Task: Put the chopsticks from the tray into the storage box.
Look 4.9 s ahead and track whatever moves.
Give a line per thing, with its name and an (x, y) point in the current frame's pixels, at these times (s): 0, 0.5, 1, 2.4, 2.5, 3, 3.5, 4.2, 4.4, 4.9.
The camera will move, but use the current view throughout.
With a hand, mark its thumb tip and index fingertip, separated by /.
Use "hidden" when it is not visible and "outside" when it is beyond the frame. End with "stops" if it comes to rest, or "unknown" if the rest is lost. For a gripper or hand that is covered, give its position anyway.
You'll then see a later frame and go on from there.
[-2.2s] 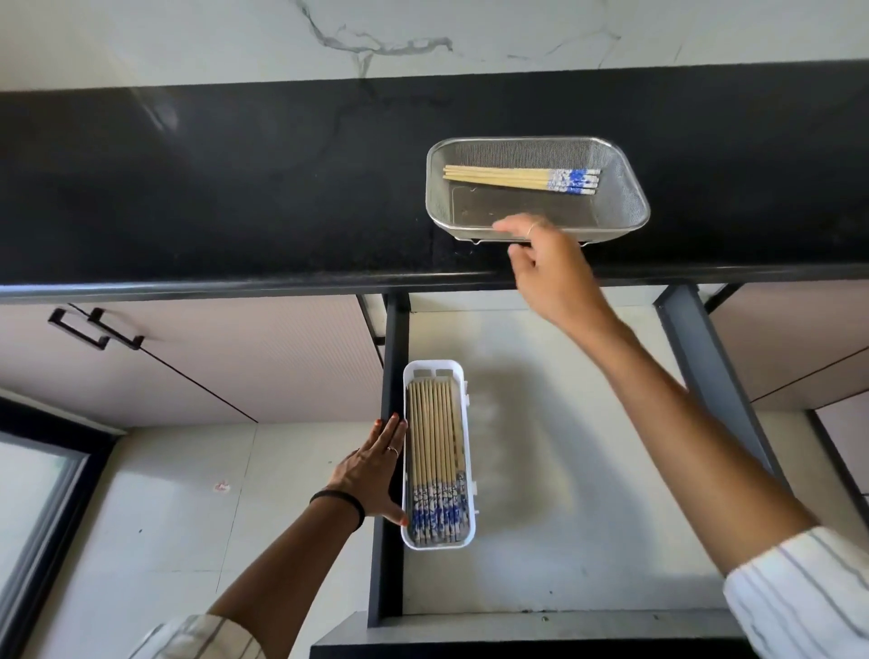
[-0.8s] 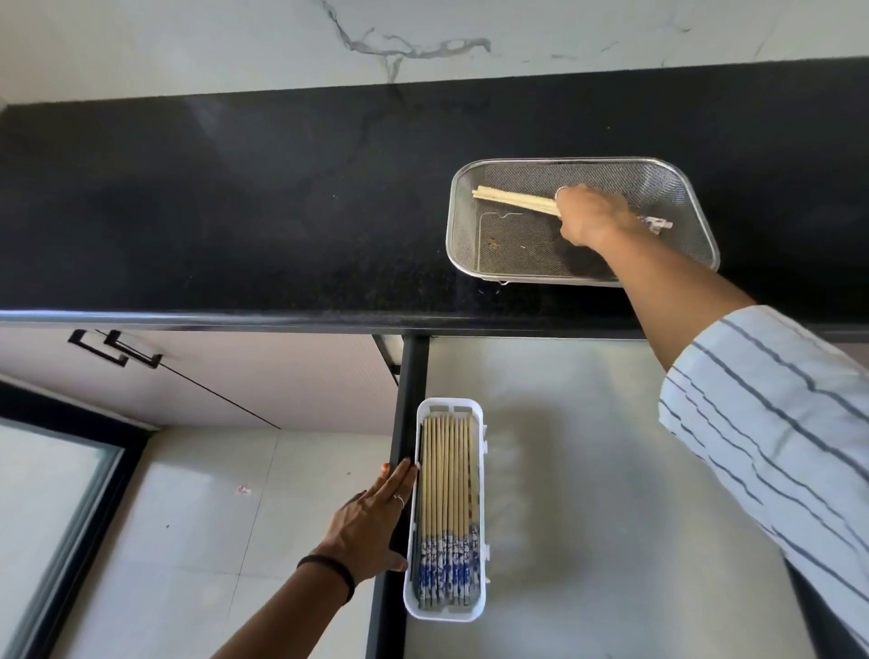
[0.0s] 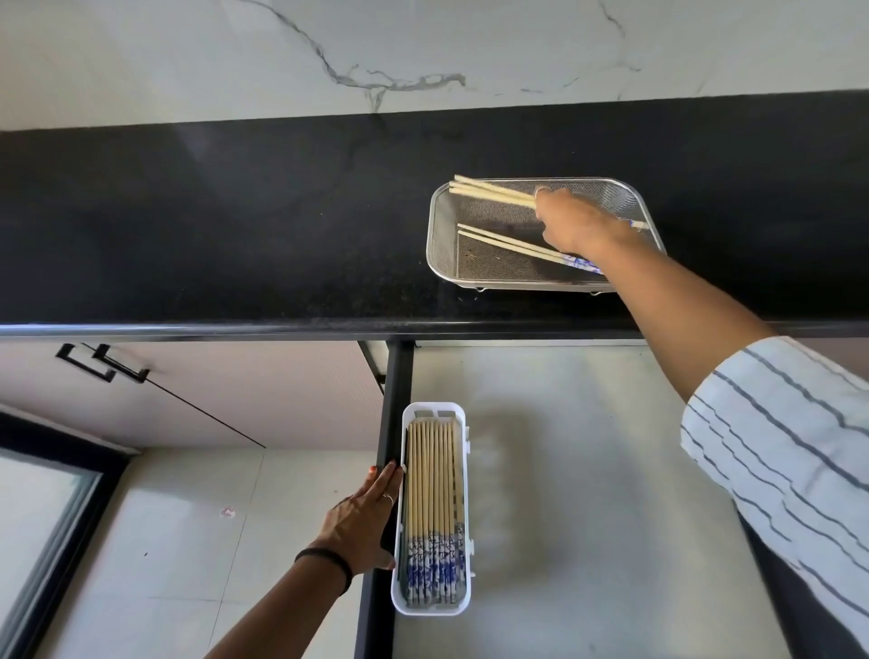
bundle of wooden chopsticks with blue-patterned ends: (546, 204) (458, 317) (433, 514) (424, 509) (424, 512) (429, 510) (426, 510) hidden hidden hidden
left hand: (403, 550)/(402, 451) (405, 571)/(399, 461) (401, 577)/(397, 469) (400, 583)/(396, 472) (401, 583)/(396, 473) (400, 586)/(396, 474) (399, 584)/(394, 472) (400, 588)/(397, 473) (397, 591)/(397, 471) (400, 582)/(394, 473)
right hand: (561, 216)/(545, 207) (457, 337)/(450, 339) (424, 504)/(421, 512) (435, 529)/(446, 492) (439, 534)/(450, 491) (435, 563)/(447, 512) (427, 570)/(449, 522) (445, 456)/(443, 427) (465, 312)/(459, 297) (570, 272)/(573, 266)

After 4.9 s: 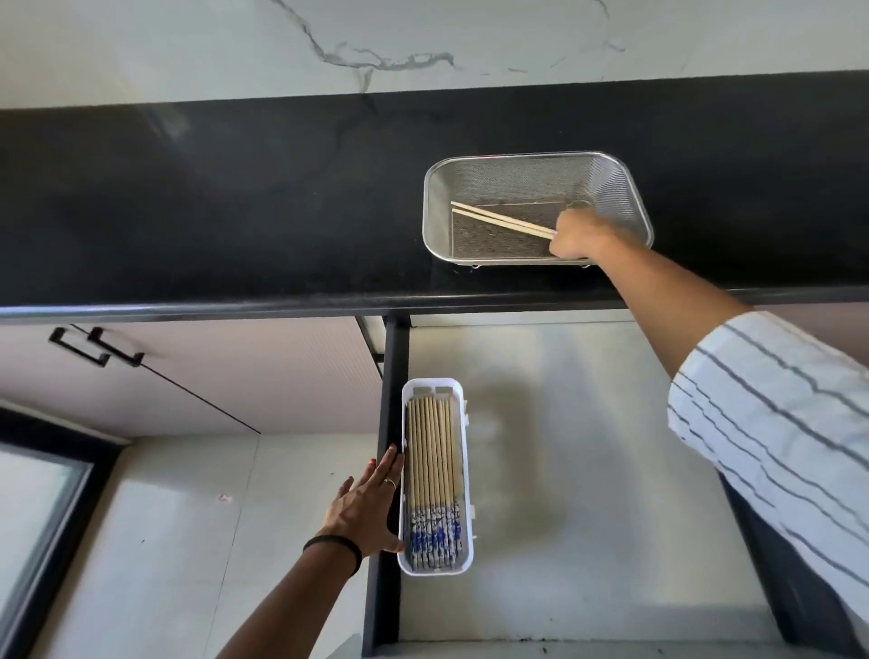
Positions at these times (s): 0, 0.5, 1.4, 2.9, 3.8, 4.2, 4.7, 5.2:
pair of wooden chopsticks with blue-patterned ends: (528, 227) (531, 203) (438, 473) hidden hidden hidden hidden hidden
right hand: (562, 245)/(564, 240) (563, 217)/(560, 218) (441, 532)/(435, 541) (425, 519)/(438, 487) (412, 531)/(414, 483) (414, 537)/(432, 489) (428, 525)/(456, 473) (427, 518)/(444, 463)

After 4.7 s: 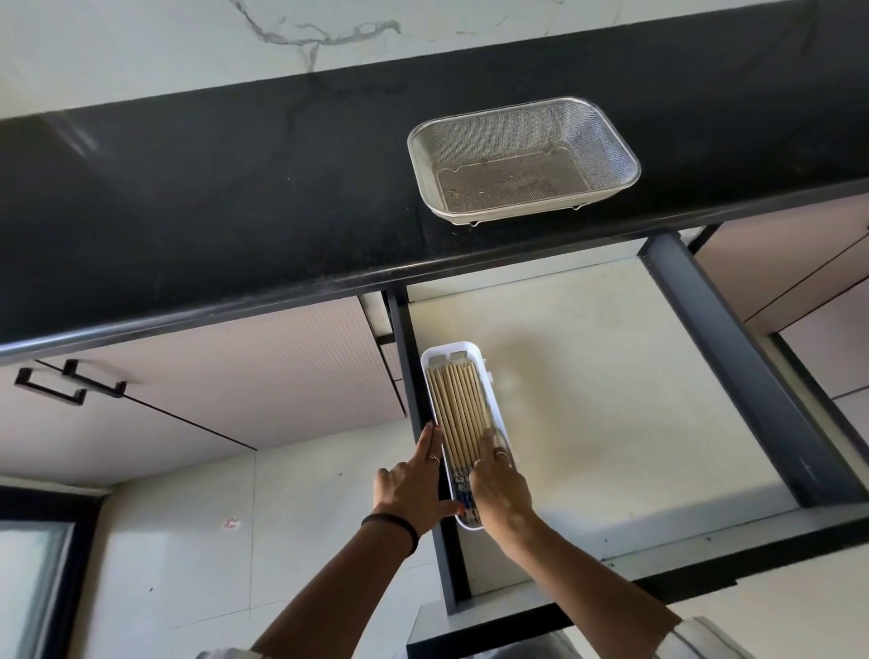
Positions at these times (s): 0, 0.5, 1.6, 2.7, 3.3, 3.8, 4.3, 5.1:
right hand: (474, 484)/(490, 429) (471, 477)/(476, 423) (476, 497)/(471, 497) (439, 496)/(452, 422) (463, 462)/(460, 415) (470, 461)/(461, 416) (466, 483)/(461, 431) (459, 487)/(470, 442)

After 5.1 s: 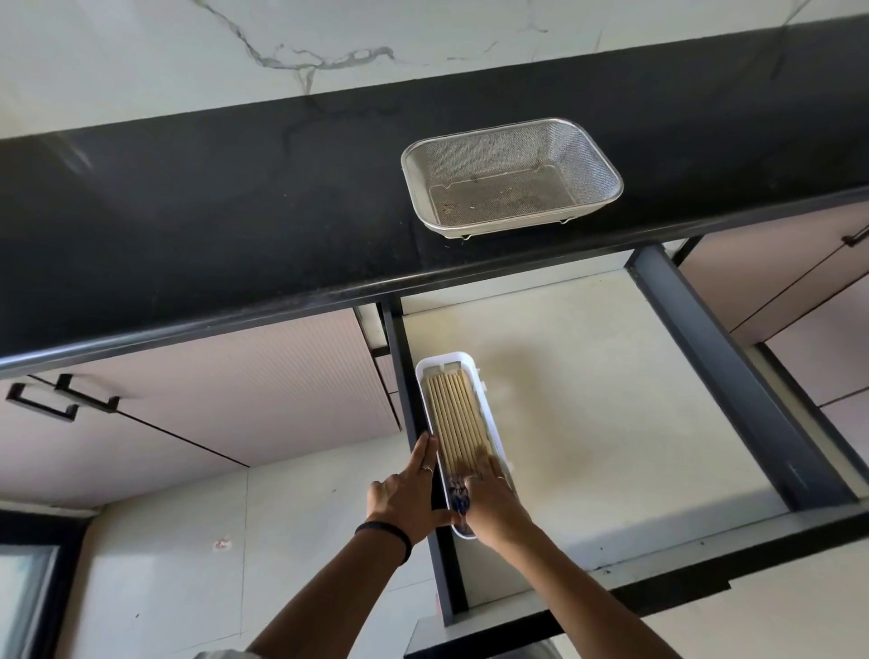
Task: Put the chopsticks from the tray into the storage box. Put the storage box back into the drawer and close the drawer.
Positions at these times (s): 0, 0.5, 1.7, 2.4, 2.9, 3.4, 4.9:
kitchen drawer with pink front and black handle: (573, 428) (573, 428) (573, 428) (604, 431) (610, 433) (595, 408) (541, 315)
left hand: (459, 514)/(430, 428) (455, 512)/(429, 428) (526, 532)/(486, 472) outside/(572, 589) outside/(574, 593) outside/(556, 550) (483, 366)/(484, 329)
right hand: (455, 497)/(465, 452) (451, 511)/(457, 456) (557, 518)/(536, 481) (669, 630)/(649, 557) outside/(661, 576) (646, 636)/(644, 535) (546, 397)/(546, 322)

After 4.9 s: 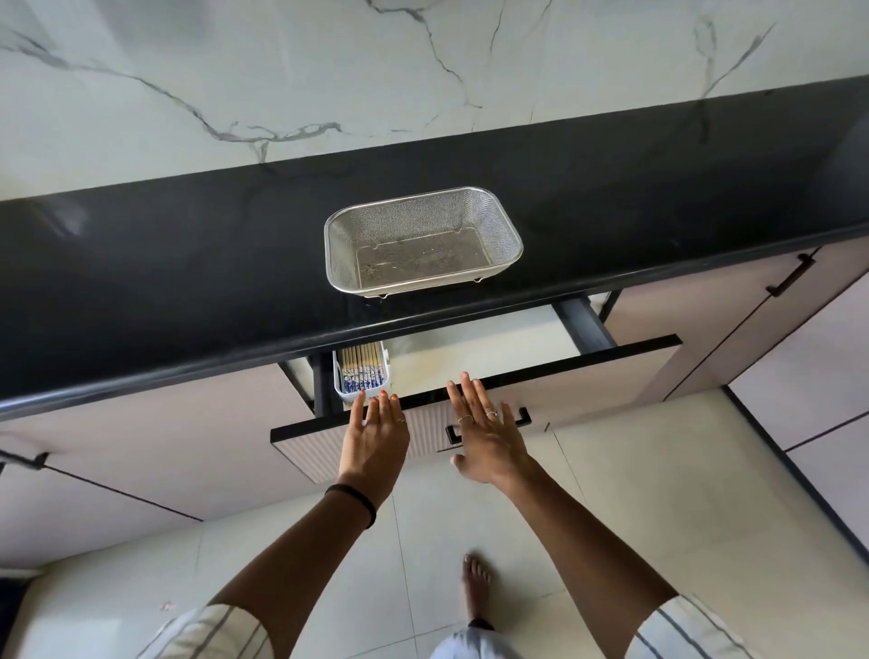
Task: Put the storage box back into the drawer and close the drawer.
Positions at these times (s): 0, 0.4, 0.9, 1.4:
kitchen drawer with pink front and black handle: (471, 367) (466, 354) (459, 343) (460, 342)
left hand: (389, 423)/(392, 385) (386, 395)/(357, 332) (376, 354)/(342, 296) (358, 351)/(343, 300)
right hand: (455, 453)/(454, 378) (438, 422)/(477, 369) (420, 387)/(456, 343) (419, 366)/(442, 331)

